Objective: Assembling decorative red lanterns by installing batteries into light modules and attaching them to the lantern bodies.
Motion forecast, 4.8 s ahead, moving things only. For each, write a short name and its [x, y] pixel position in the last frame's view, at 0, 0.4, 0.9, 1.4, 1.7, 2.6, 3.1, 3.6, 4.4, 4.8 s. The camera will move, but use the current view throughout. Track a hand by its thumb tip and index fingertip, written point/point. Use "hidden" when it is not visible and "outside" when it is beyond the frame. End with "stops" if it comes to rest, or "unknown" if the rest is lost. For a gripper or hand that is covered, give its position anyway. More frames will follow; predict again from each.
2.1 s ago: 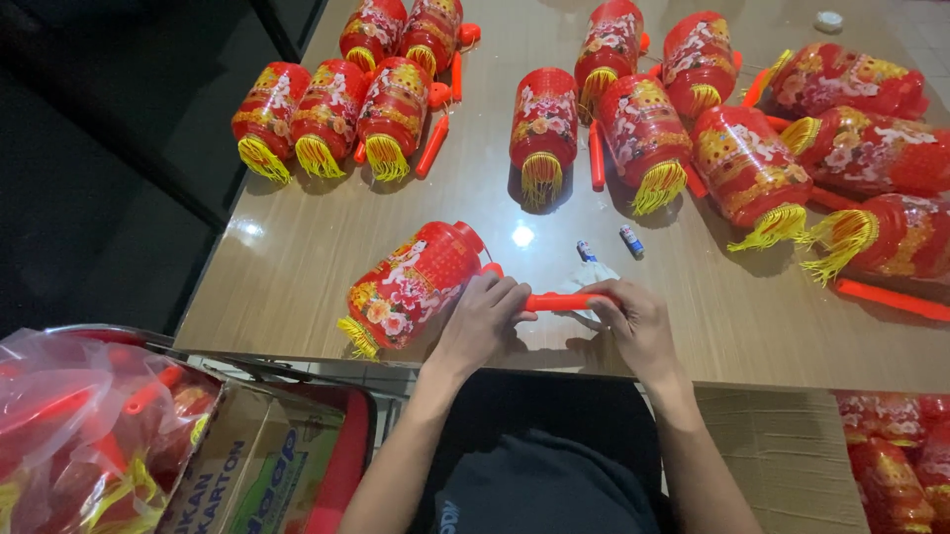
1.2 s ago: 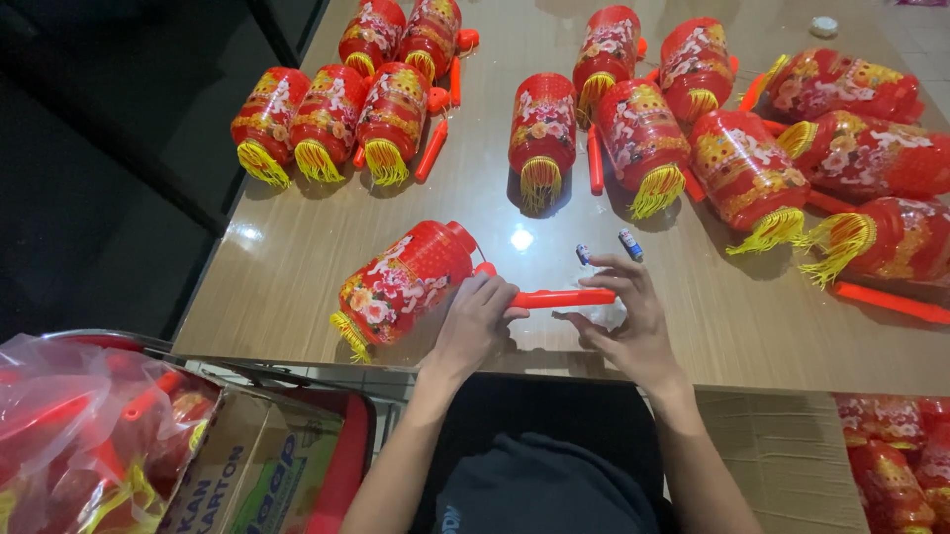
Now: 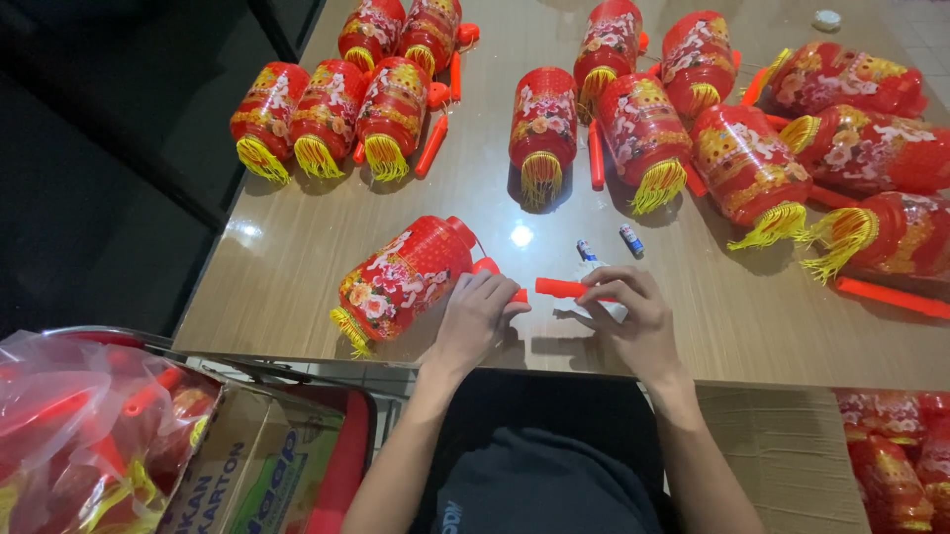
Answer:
red plastic handle tube: [576, 291] [555, 297] [505, 281] [517, 285] [519, 284] [524, 283] [525, 290] [598, 269] [572, 302] [569, 306]
blue and white battery: [586, 251] [586, 251] [586, 248] [555, 247] [539, 265] hidden hidden hidden hidden hidden
blue and white battery: [631, 239] [631, 239] [631, 239] [631, 239] [631, 239] [552, 258] hidden hidden hidden hidden
left hand: [531, 308]/[518, 299] [547, 326]/[550, 283] [509, 290]/[511, 285] [523, 299]/[520, 278] [523, 300]/[520, 276] [524, 301]/[520, 278] [527, 306]/[524, 279] [526, 319]/[537, 299] [525, 300]/[532, 282] [523, 304]/[531, 288]
right hand: [579, 304]/[578, 294] [552, 317]/[570, 309] [576, 253]/[582, 233] [556, 248]/[568, 231] [535, 272]/[542, 256] [556, 262]/[574, 238] [523, 298]/[539, 250] [594, 266]/[599, 253] [557, 314]/[555, 290] [552, 317]/[551, 295]

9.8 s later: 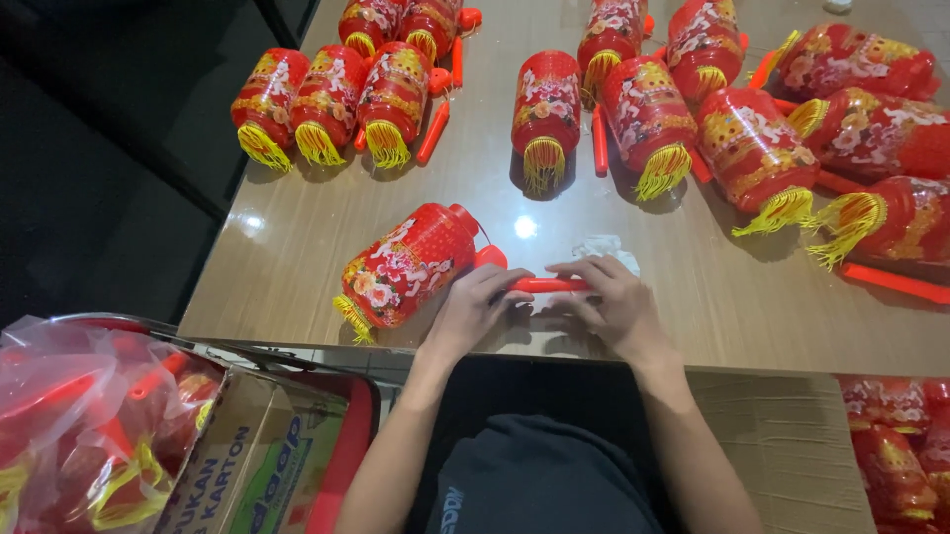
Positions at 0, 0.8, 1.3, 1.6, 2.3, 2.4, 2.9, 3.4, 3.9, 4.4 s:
red lantern with yellow tassel: [408, 266] [408, 266] [408, 266] [408, 266] [408, 266] [408, 266] [492, 252] [509, 260] stops
red plastic handle tube: [555, 285] [553, 294] [559, 290] [560, 298] [555, 293] [558, 281] [609, 252] [582, 263] stops
left hand: [525, 297]/[529, 277] [525, 301]/[536, 281] [520, 289]/[528, 281] [524, 293]/[527, 276] [533, 299]/[539, 275] [523, 284]/[505, 246] [484, 242]/[477, 208] [470, 246]/[506, 228] [472, 252]/[500, 227] [472, 254]/[498, 227]
right hand: [552, 298]/[553, 275] [559, 293]/[548, 286] [554, 296]/[548, 278] [546, 308]/[544, 283] [550, 296]/[546, 289] [561, 287]/[555, 283] [615, 250]/[587, 253] [589, 260]/[559, 264] stops

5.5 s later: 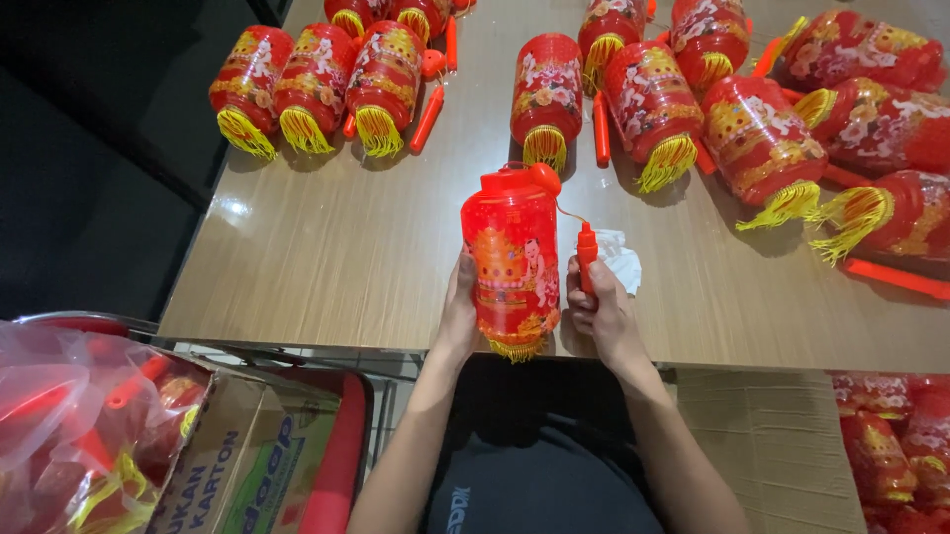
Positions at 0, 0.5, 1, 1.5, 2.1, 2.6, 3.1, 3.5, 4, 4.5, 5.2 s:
red lantern with yellow tassel: [512, 258] [512, 259] [512, 258] [512, 258] [512, 259] [514, 261] [514, 263] [514, 263] [515, 264] [489, 258] [400, 235]
red plastic handle tube: [588, 263] [587, 264] [588, 264] [588, 262] [583, 263] [582, 265] [582, 264] [582, 264] [583, 263] [585, 269] [572, 290]
left hand: [474, 256]/[496, 224] [474, 256]/[495, 222] [473, 255]/[493, 222] [461, 250]/[492, 225] [467, 250]/[496, 228] [470, 249]/[491, 216] [468, 251]/[492, 221] [469, 251]/[492, 221] [469, 250]/[492, 221] [465, 257]/[463, 205] [530, 309]/[526, 248]
right hand: [595, 259]/[564, 272] [595, 259]/[567, 275] [595, 260]/[566, 275] [595, 259]/[566, 274] [591, 262]/[562, 273] [589, 261]/[560, 273] [588, 263]/[560, 275] [590, 262]/[560, 275] [590, 263]/[562, 275] [568, 280]/[570, 262] [567, 302]/[561, 282]

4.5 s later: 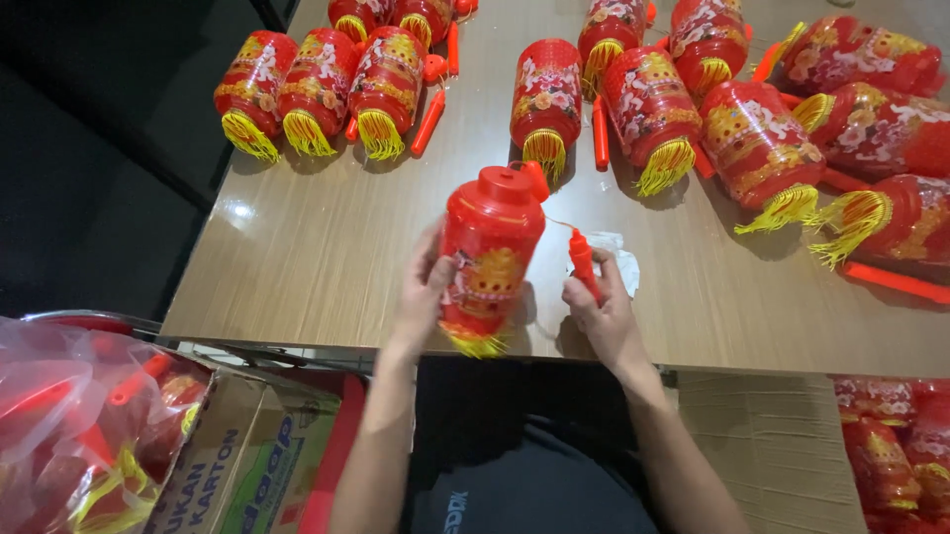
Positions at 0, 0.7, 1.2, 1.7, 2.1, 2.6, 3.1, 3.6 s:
red lantern with yellow tassel: [488, 258] [400, 235] stops
red plastic handle tube: [585, 270] [572, 291] stops
left hand: [464, 257]/[463, 206] [530, 310]/[526, 249] [561, 304]/[549, 279] [559, 302]/[539, 286] [557, 300]/[537, 285] [555, 304]/[540, 285] [553, 300]/[531, 285] [554, 303]/[531, 288]
right hand: [568, 281]/[571, 263] [567, 303]/[561, 283] [575, 296]/[569, 281] stops

